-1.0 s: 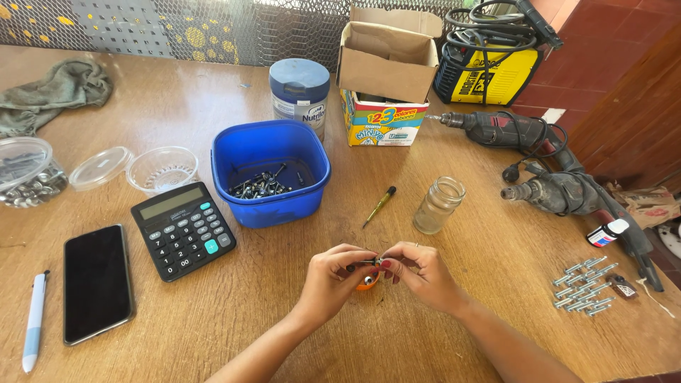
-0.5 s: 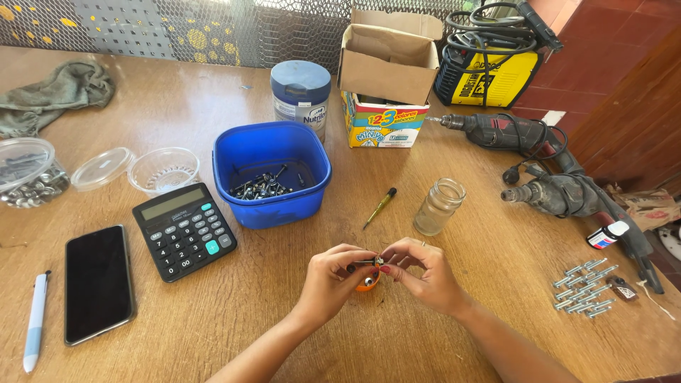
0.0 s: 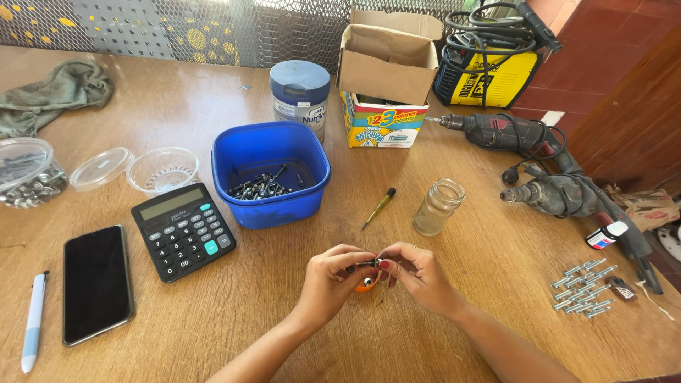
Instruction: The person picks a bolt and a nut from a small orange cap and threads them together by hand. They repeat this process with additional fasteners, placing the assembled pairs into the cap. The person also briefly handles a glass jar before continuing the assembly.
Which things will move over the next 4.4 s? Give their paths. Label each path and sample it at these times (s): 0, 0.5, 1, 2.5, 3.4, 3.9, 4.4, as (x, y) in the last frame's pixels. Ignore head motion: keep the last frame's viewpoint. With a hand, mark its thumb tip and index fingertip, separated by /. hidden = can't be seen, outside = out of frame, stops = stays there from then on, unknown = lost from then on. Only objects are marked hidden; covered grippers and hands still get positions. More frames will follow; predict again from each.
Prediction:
right hand: (382, 266)/(377, 262) (381, 268)/(376, 261) (384, 264)/(377, 275) (383, 270)/(379, 267) (383, 265)/(385, 284) (381, 266)/(378, 270) (377, 276)/(364, 263)

